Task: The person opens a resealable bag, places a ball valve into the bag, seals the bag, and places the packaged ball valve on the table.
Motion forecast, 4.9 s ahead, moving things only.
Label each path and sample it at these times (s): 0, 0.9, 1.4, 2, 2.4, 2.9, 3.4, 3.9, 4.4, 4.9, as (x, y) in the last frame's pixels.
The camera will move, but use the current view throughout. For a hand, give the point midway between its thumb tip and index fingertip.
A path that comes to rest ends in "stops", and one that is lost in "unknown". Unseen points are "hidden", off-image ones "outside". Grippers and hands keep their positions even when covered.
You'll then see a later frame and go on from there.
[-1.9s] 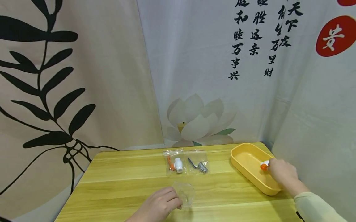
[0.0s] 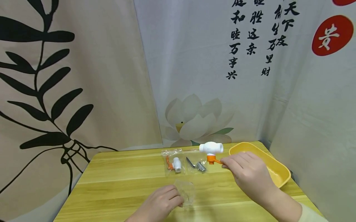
white ball valve with orange handle: (211, 152) (192, 185) (192, 186) (189, 185) (186, 187) (186, 189) (186, 192) (189, 200) (189, 203) (192, 204)
clear resealable plastic bag: (185, 194) (187, 198) (188, 199) (189, 199) (188, 200) (188, 200) (187, 201) (188, 199) stops
left hand: (180, 203) (181, 200) (182, 200) (186, 199) (185, 200) (185, 200) (185, 200) (185, 194) (185, 190) (182, 192)
right hand: (218, 161) (200, 190) (197, 192) (192, 190) (189, 187) (190, 190) (188, 191) (186, 195) (187, 185) (193, 185)

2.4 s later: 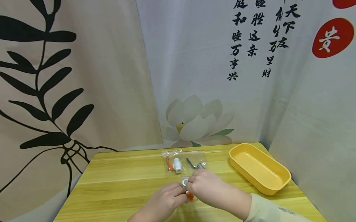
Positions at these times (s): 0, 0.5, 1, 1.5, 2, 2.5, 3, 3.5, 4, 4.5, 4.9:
white ball valve with orange handle: (187, 188) (187, 190) (187, 193) (190, 201) (190, 204) (193, 205) (192, 206) (191, 206) stops
left hand: (186, 201) (186, 201) (186, 200) (186, 195) (185, 191) (183, 193) (181, 194) (178, 192) (176, 189) (173, 191) (172, 190)
right hand: (190, 188) (191, 191) (188, 192) (187, 196) (188, 186) (194, 186) (193, 191) stops

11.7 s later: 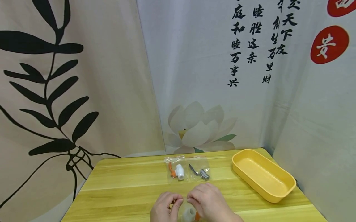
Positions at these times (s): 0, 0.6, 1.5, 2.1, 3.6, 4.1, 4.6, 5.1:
right hand: (184, 199) (182, 200) (184, 201) (183, 201) (189, 200) stops

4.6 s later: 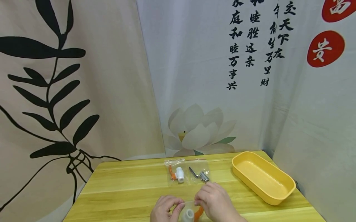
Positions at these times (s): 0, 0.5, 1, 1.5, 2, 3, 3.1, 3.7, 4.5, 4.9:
right hand: (191, 202) (191, 201) (192, 201) (193, 201) (195, 200) (198, 200) (199, 200) (201, 201) (197, 204) (193, 203)

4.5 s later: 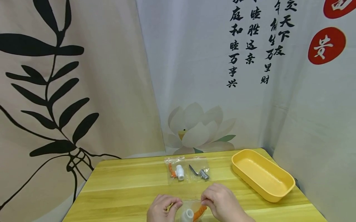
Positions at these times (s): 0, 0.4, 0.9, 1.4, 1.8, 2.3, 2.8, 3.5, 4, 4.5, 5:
white ball valve with orange handle: (190, 216) (189, 216) (191, 216) (191, 215) (193, 212) (192, 212) (179, 208) (149, 188) (154, 179) stops
clear resealable plastic bag: (191, 212) (190, 211) (190, 212) (188, 210) (189, 208) (189, 206) (181, 199) (147, 180) (152, 172) stops
left hand: (179, 202) (178, 201) (178, 201) (186, 205) (193, 211) (190, 211) (176, 207) (146, 187) (151, 177) stops
right hand: (197, 202) (193, 201) (187, 203) (186, 197) (188, 195) (189, 193) (201, 189) (220, 197) (226, 199) (227, 201) (227, 203)

